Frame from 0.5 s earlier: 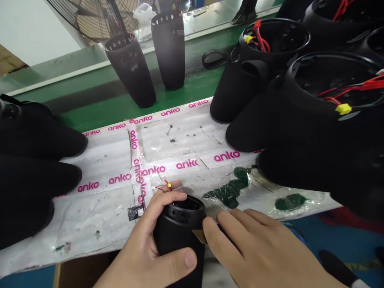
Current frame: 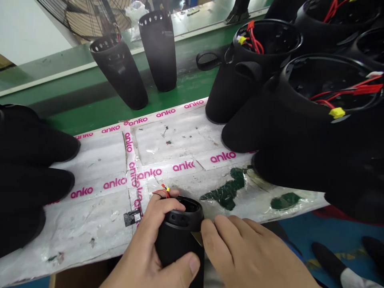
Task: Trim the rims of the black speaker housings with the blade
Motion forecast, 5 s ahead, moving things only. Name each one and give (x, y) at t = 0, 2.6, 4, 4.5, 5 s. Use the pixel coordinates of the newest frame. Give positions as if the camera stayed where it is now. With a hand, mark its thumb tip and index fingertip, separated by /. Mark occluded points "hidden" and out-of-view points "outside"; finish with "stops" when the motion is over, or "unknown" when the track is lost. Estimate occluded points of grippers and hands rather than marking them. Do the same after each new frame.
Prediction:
black speaker housing with wires: (180, 240) (181, 247) (190, 240) (191, 240) (176, 248)
blue-handled trimming blade: (200, 238) (223, 246) (216, 237) (226, 234) hidden
left hand: (190, 255)/(184, 210) (195, 249)/(179, 210) (193, 263)/(202, 200) (199, 263)/(205, 204) (181, 244)/(179, 193)
right hand: (217, 231)/(202, 227) (252, 244)/(235, 254) (232, 236)/(217, 227) (232, 236)/(227, 240) unknown

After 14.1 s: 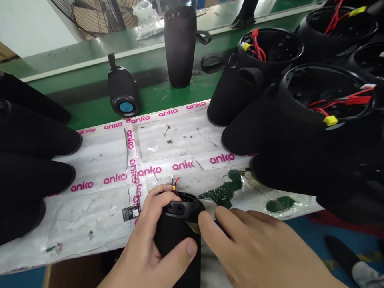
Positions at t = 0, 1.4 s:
black speaker housing with wires: (179, 238) (161, 248)
left hand: (191, 234)/(182, 201) (158, 230)/(154, 195)
right hand: (231, 235)/(205, 227) (194, 239)/(189, 228)

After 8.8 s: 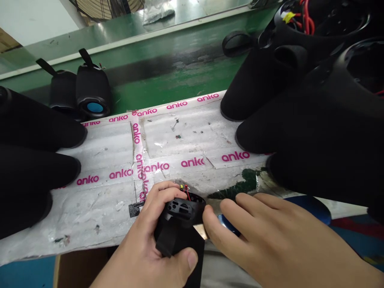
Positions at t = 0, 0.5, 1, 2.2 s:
black speaker housing with wires: (182, 236) (183, 233) (186, 245) (186, 242)
left hand: (185, 247)/(187, 198) (183, 245)/(195, 200) (204, 241)/(196, 202) (192, 241)/(198, 199)

